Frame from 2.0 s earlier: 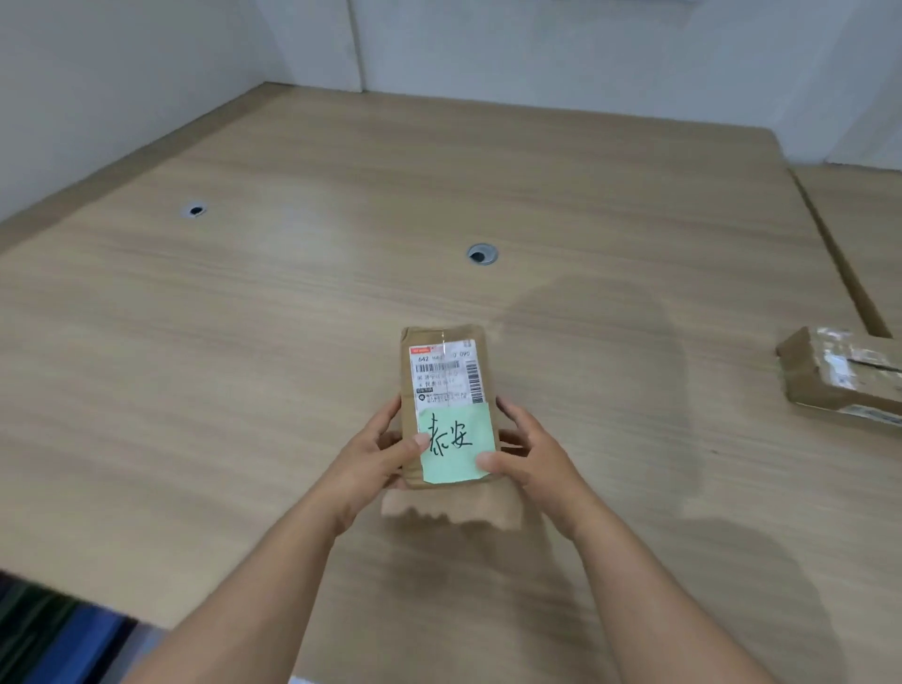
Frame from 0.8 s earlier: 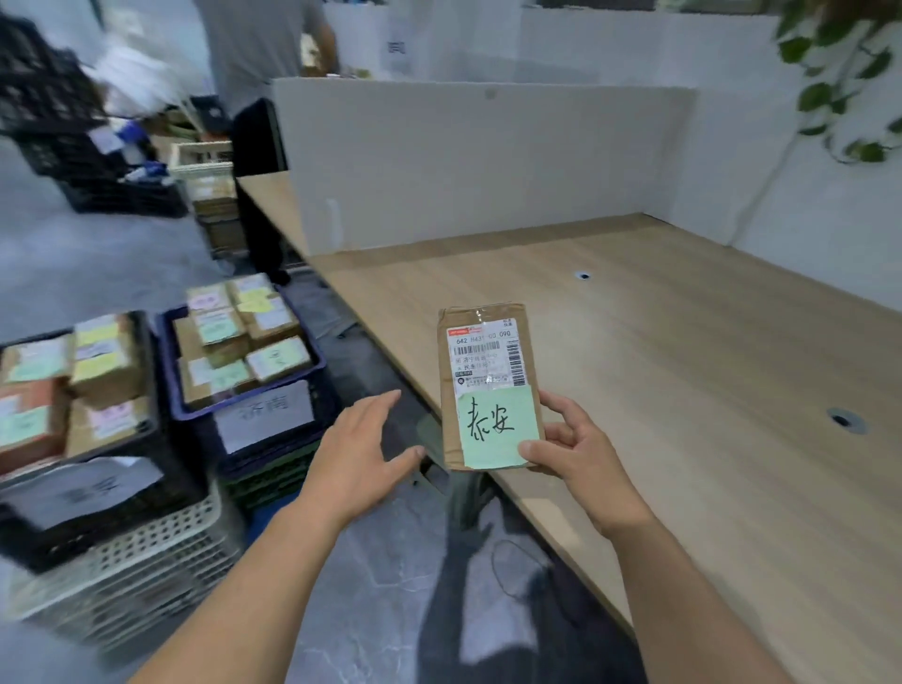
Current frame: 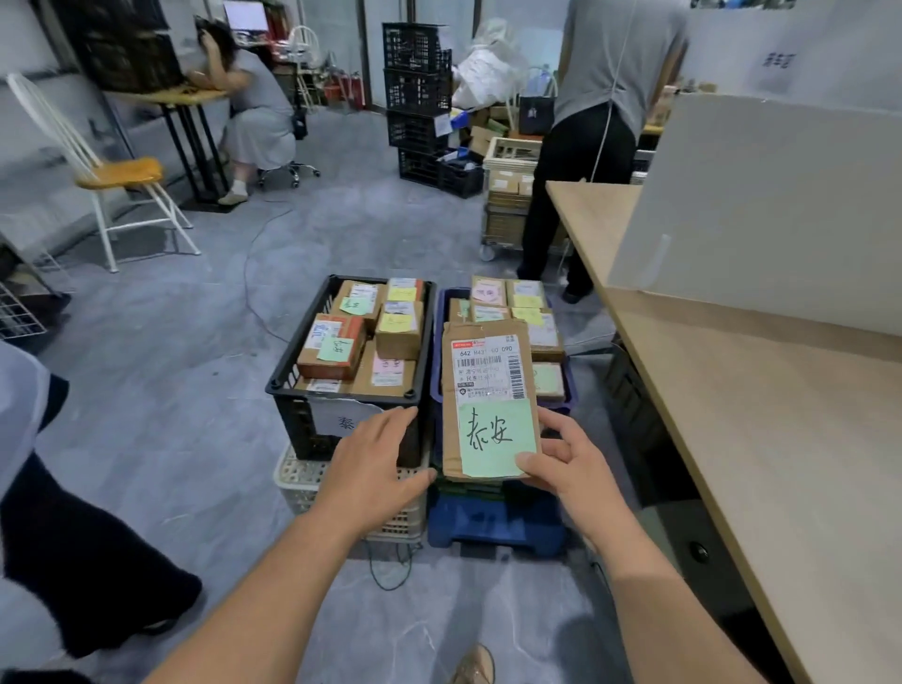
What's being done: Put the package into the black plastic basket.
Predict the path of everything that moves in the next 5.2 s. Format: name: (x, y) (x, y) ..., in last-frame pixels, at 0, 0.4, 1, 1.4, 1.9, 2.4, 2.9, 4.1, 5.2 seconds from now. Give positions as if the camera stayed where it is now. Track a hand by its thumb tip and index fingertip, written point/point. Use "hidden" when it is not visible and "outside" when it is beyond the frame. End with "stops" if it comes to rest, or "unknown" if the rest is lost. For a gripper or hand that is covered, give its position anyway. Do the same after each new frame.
small cardboard package with red-marked label and green note: (489, 399) (448, 327) (395, 303) (357, 276) (350, 282) (369, 291) (364, 278) hidden hidden
left hand: (436, 463)/(415, 396) (404, 378)/(387, 331) (361, 329)/(355, 296) (336, 283)/(336, 270) (337, 297)/(336, 282) (356, 302)/(354, 288) (354, 287)/(353, 282) (607, 411)/(625, 367) unknown
right hand: (517, 461)/(527, 412) (468, 369)/(477, 338) (409, 333)/(419, 311) (367, 303)/(377, 288) (361, 291)/(371, 286) (389, 307)/(398, 301) (386, 304)/(394, 299) (655, 469)/(704, 447) unknown

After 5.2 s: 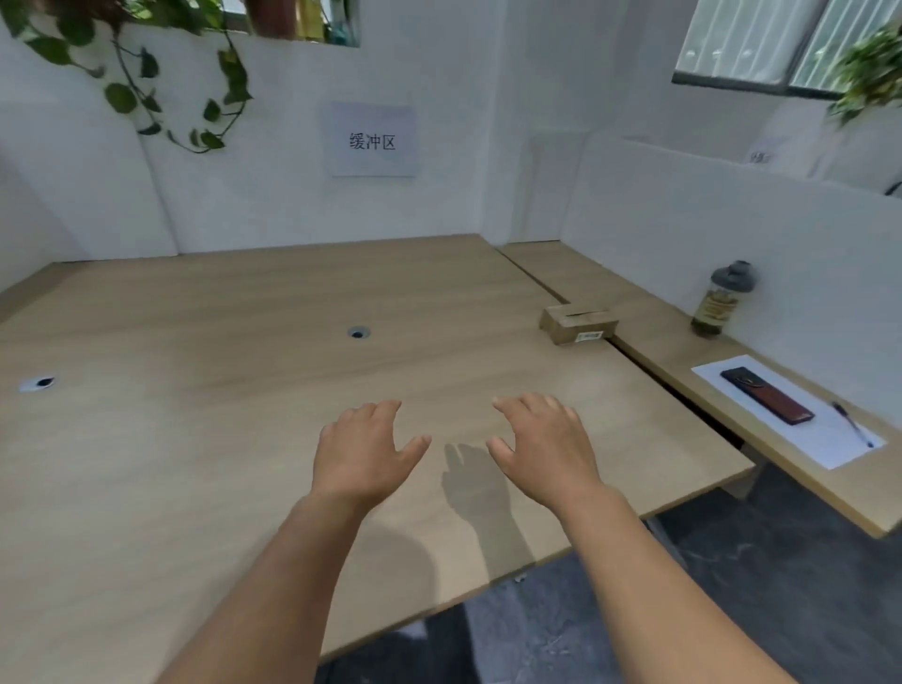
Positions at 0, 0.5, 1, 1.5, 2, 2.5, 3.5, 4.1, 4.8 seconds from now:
taped cardboard package with white label and green note: (578, 324) (578, 324) (578, 324) (580, 319) (567, 332) (549, 329) (432, 369) (324, 468) (91, 611)
left hand: (424, 427)/(397, 392) (486, 345)/(463, 324) (552, 323)/(527, 310) (580, 314)/(554, 301) (561, 322)/(544, 312) (536, 302)/(524, 317) (417, 363)/(359, 378) (313, 501)/(297, 485) outside
right hand: (489, 429)/(491, 391) (540, 349)/(541, 325) (590, 325)/(587, 310) (611, 318)/(614, 303) (597, 323)/(604, 306) (583, 299)/(583, 311) (494, 362)/(484, 361) (361, 399)/(346, 389) (189, 514)/(142, 476)

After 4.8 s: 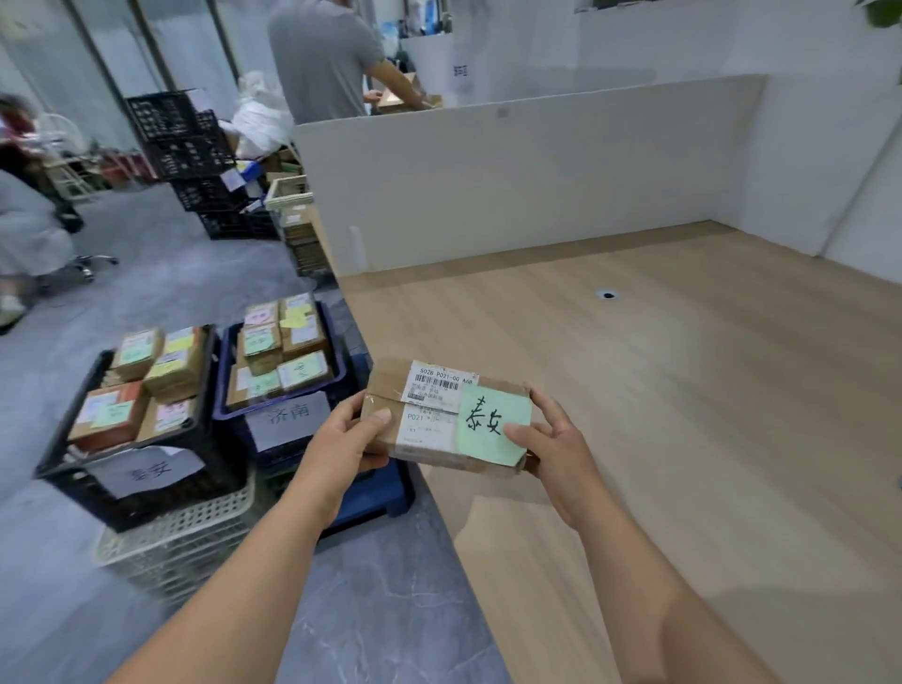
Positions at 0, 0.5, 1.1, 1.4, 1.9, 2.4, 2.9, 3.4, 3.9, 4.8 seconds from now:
taped cardboard package with white label and green note: (448, 416) (309, 408) (106, 405) (101, 414) (116, 379) (115, 392) (97, 386) (100, 400) (125, 399) (107, 386)
left hand: (384, 412)/(379, 391) (255, 423)/(252, 406) (20, 451)/(11, 438) (27, 457)/(11, 441) (69, 406)/(65, 385) (79, 415)/(75, 402) (76, 394)/(74, 405) (84, 405)/(87, 400) (102, 401)/(106, 397) (90, 375)/(89, 375)
right hand: (503, 428)/(520, 383) (366, 421)/(377, 377) (160, 404)/(173, 373) (148, 409)/(161, 381) (153, 376)/(165, 360) (149, 390)/(165, 376) (106, 397)/(131, 383) (149, 375)/(157, 374) (171, 385)/(178, 379) (155, 365)/(183, 350)

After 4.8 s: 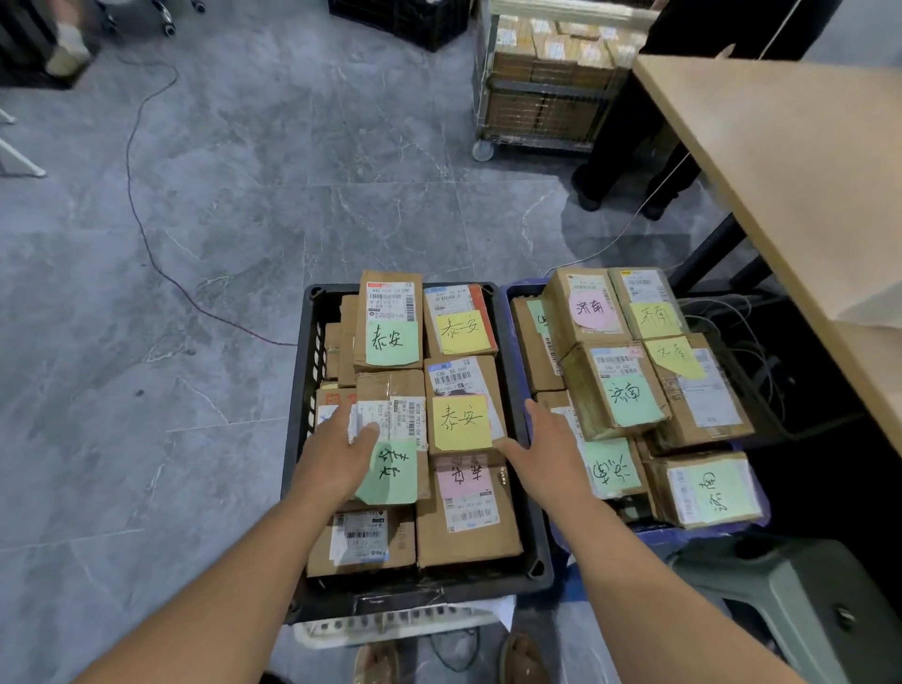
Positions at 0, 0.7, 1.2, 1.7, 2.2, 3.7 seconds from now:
left hand: (372, 419)/(350, 394) (399, 355)/(377, 317) (391, 367)/(355, 334) (537, 393)/(482, 351) (513, 433)/(482, 391) (511, 490)/(476, 434)
right hand: (499, 437)/(530, 398) (471, 340)/(481, 313) (452, 351)/(464, 320) (611, 360)/(625, 328) (672, 395)/(695, 363) (688, 523)/(730, 458)

